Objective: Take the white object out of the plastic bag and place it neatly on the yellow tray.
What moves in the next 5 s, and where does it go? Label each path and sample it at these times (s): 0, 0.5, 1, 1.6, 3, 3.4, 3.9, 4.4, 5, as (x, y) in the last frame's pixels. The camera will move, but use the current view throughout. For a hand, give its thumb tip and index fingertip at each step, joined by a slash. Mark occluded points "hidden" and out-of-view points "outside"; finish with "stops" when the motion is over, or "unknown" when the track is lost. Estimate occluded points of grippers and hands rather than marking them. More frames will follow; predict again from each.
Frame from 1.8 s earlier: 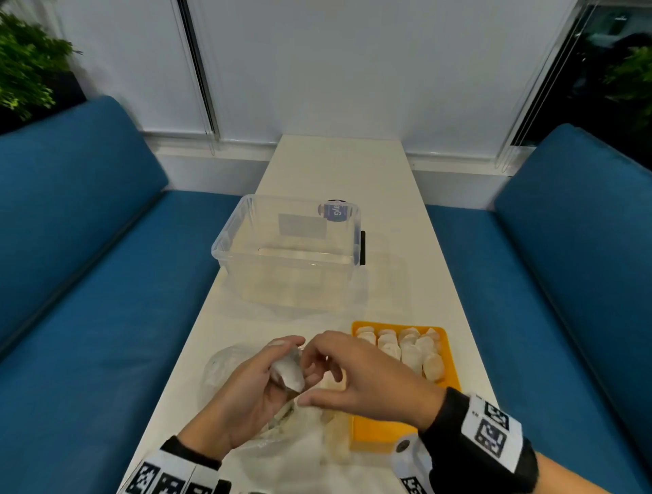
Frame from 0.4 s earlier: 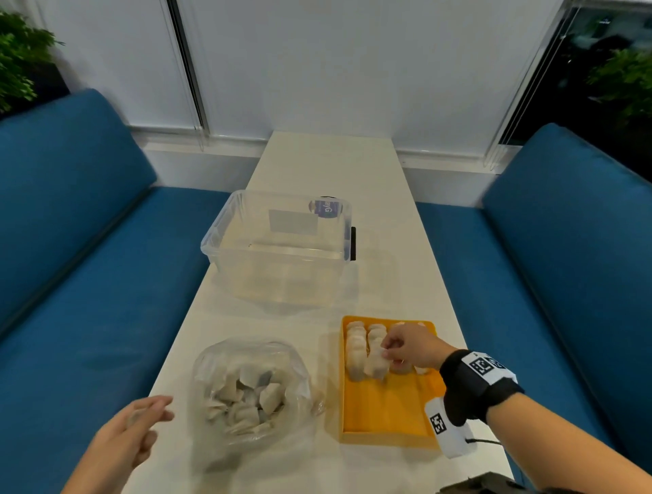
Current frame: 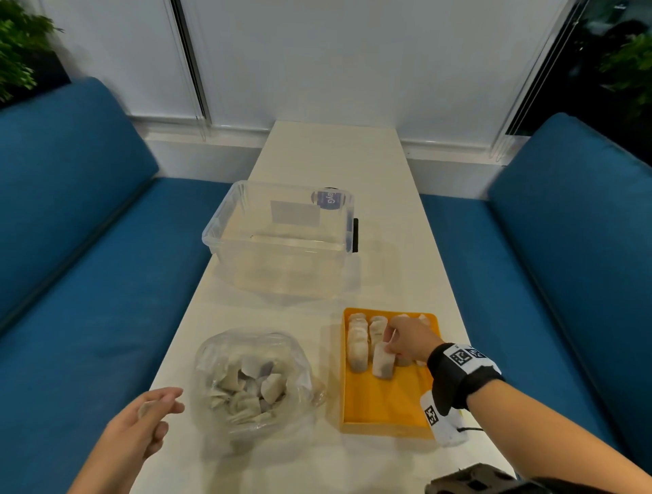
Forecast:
white sachet: hidden (234, 368) (274, 379) (366, 318) (405, 358) stops
bunch of white sachets: (248, 388) (248, 388) (248, 388) (248, 388) (248, 388) (248, 388) (260, 387) (270, 387) (236, 376)
clear plastic bag: (254, 387) (254, 387) (254, 387) (254, 387) (254, 387) (254, 387) (249, 373) (252, 375) (258, 382)
left hand: (174, 398)/(188, 397) (230, 370)/(254, 345) (296, 367)/(302, 325) (275, 362)/(290, 361) (230, 379)/(245, 377) (247, 375)/(253, 365) (275, 397)/(274, 369) (284, 400)/(281, 366) (265, 356)/(268, 348)
right hand: (387, 345)/(385, 340) (349, 324)/(347, 318) (282, 352)/(286, 347) (376, 306)/(369, 304) (401, 342)/(395, 338) (357, 334)/(339, 331) (304, 380)/(293, 380) (301, 376)/(294, 377) (304, 382)/(296, 378)

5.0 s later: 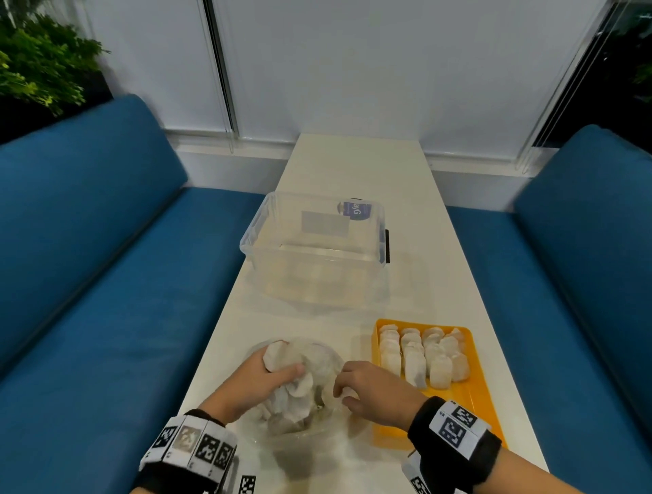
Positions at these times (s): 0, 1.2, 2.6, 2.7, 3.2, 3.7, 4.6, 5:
white sachet: hidden (397, 351) (525, 350) (517, 376) (469, 373) (468, 376) (504, 384) (504, 384)
white sachet: hidden hidden hidden hidden hidden hidden (397, 334) (410, 338)
bunch of white sachets: (288, 382) (331, 346) (320, 360) (321, 360) (330, 364) (327, 361) (387, 372) (354, 380)
clear plastic bag: (293, 390) (307, 394) stops
left hand: (305, 365)/(307, 356) (339, 328)/(355, 333) (318, 343)/(333, 343) (318, 344)/(333, 344) (328, 344)/(341, 348) (324, 344)/(338, 347) (398, 353)/(411, 353) (362, 353)/(366, 355)
right hand: (342, 392)/(332, 388) (402, 350)/(391, 340) (521, 341)/(519, 341) (515, 354)/(515, 357) (461, 372)/(459, 370) (460, 352)/(459, 355) (413, 334)/(410, 334) (421, 324)/(414, 320)

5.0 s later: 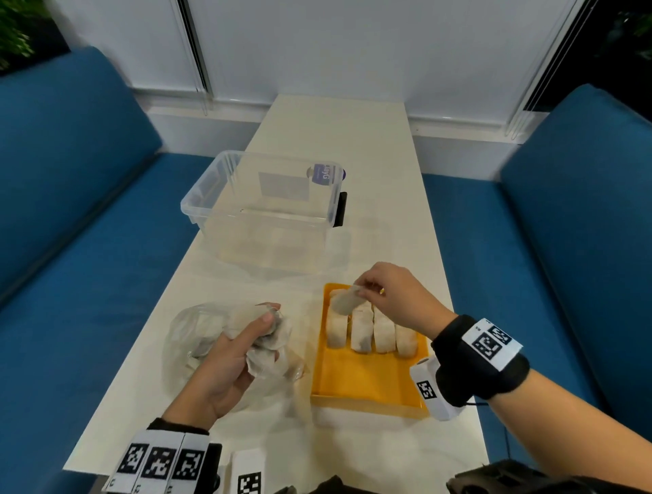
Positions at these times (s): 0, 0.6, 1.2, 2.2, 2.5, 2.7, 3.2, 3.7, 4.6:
white sachet: (346, 300) (334, 343) stops
white sachet: hidden hidden hidden (292, 318) (302, 321) (315, 308) (364, 331) (361, 344) (358, 350)
bunch of white sachets: (262, 339) (242, 343) (264, 345) (299, 367) (300, 366) (295, 364) (241, 355) (237, 359) (265, 353)
left hand: (274, 312)/(284, 314) (253, 317)/(269, 313) (267, 311)/(283, 307) (308, 338)/(318, 328) (311, 336)/(320, 324) (306, 336)/(316, 333) (251, 324)/(261, 320) (242, 329)/(253, 324) (274, 319)/(290, 308)
right hand: (356, 286)/(352, 282) (331, 328)/(332, 325) (302, 295)/(301, 294) (288, 305)/(284, 285) (299, 301)/(293, 297) (313, 293)/(305, 288) (361, 316)/(363, 318) (362, 339)/(360, 337) (305, 325)/(300, 307)

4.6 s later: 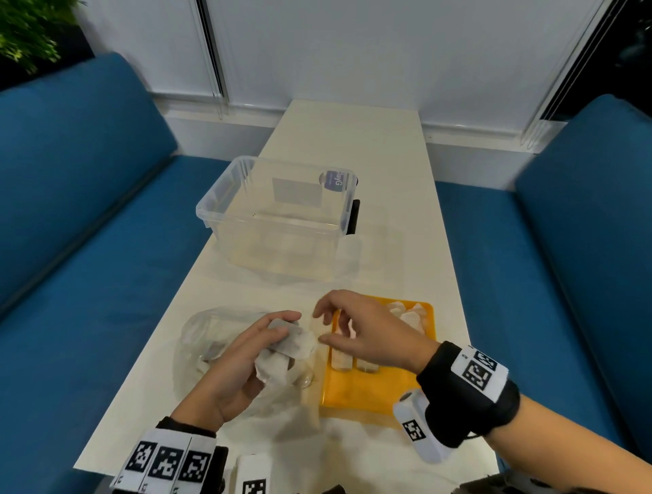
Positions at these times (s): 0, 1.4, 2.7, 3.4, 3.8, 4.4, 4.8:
white sachet: (293, 339) (395, 358) hidden hidden (403, 367) stops
white sachet: hidden hidden (304, 347) (331, 342) (328, 339) (342, 334) (346, 338)
bunch of white sachets: (277, 362) (263, 378) (299, 365) (304, 372) (300, 374) (302, 364) (300, 361)
left hand: (287, 328)/(303, 318) (276, 341)/(292, 339) (316, 335)/(321, 321) (316, 338)/(327, 324) (317, 337)/(328, 321) (322, 333)/(327, 326) (331, 330)/(331, 326)
right hand: (318, 334)/(312, 316) (392, 352)/(389, 347) (301, 348)/(305, 341) (320, 333)/(342, 331) (342, 312)/(339, 312) (340, 316)/(345, 297) (329, 322)/(333, 316)

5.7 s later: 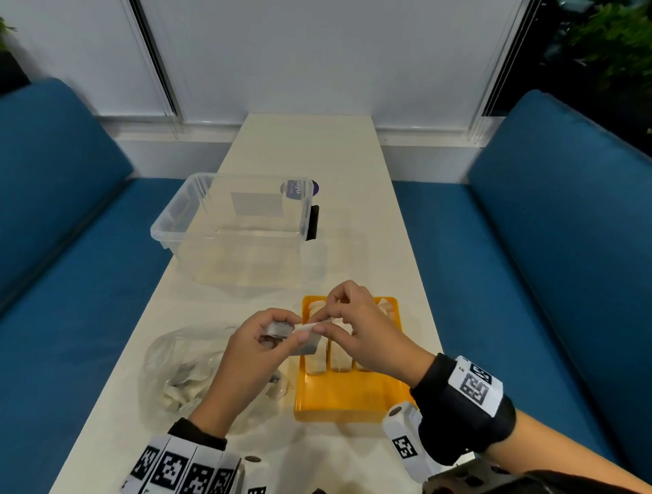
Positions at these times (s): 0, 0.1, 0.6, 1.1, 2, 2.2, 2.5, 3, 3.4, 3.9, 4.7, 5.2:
white sachet: (307, 337) (309, 334) (351, 325) (389, 357) stops
white sachet: hidden hidden hidden hidden (233, 385) (252, 377) (269, 373) (293, 354) (291, 353) (316, 362) (314, 367) (312, 370)
white sachet: (277, 330) (278, 331) (268, 334) (227, 350) (250, 339) (261, 337) (265, 337) (257, 334) (259, 334) (209, 366) (224, 351) (251, 346)
left hand: (305, 330)/(300, 323) (304, 328)/(303, 327) (294, 327)/(291, 331) (248, 340)/(251, 344) (248, 326)/(260, 330) (259, 327)/(275, 325) (272, 331)/(285, 320) (281, 340)/(275, 322) (285, 340)/(282, 324) (228, 360)/(231, 350) (241, 366)/(235, 324) (249, 340)/(272, 332)
right hand: (310, 323)/(303, 317) (310, 323)/(304, 312) (358, 309)/(354, 307) (388, 336)/(391, 342) (384, 321)/(384, 313) (329, 331)/(325, 312) (256, 380)/(271, 345) (289, 344)/(284, 325) (289, 337)/(282, 314) (318, 356)/(322, 340) (328, 358)/(321, 341) (312, 330)/(317, 325)

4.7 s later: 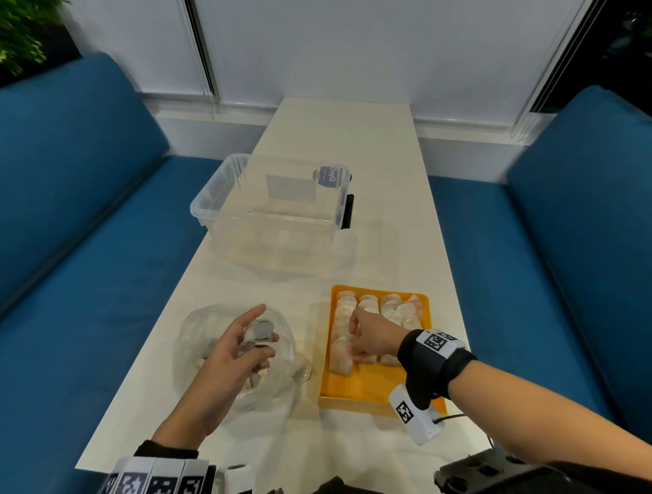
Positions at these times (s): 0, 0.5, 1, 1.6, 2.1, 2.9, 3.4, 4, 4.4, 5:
white sachet: (260, 331) (286, 329) (289, 311) (316, 323) (365, 323) (365, 361) (359, 355) (351, 347) stops
left hand: (274, 347)/(270, 306) (284, 323)/(306, 318) (291, 306)/(313, 292) (311, 323)/(314, 312) (278, 336)/(285, 327) (218, 367)/(227, 359) (232, 345)/(239, 348) (238, 370)/(243, 360) (273, 385)/(280, 348) (277, 386)/(294, 355)
right hand: (355, 349)/(350, 332) (343, 319)/(348, 316) (301, 339)/(317, 350) (330, 316)/(331, 309) (372, 306)/(370, 306) (366, 343)/(365, 336) (297, 356)/(264, 345) (291, 364)/(292, 371) (292, 365)/(288, 372) (290, 366)/(285, 371)

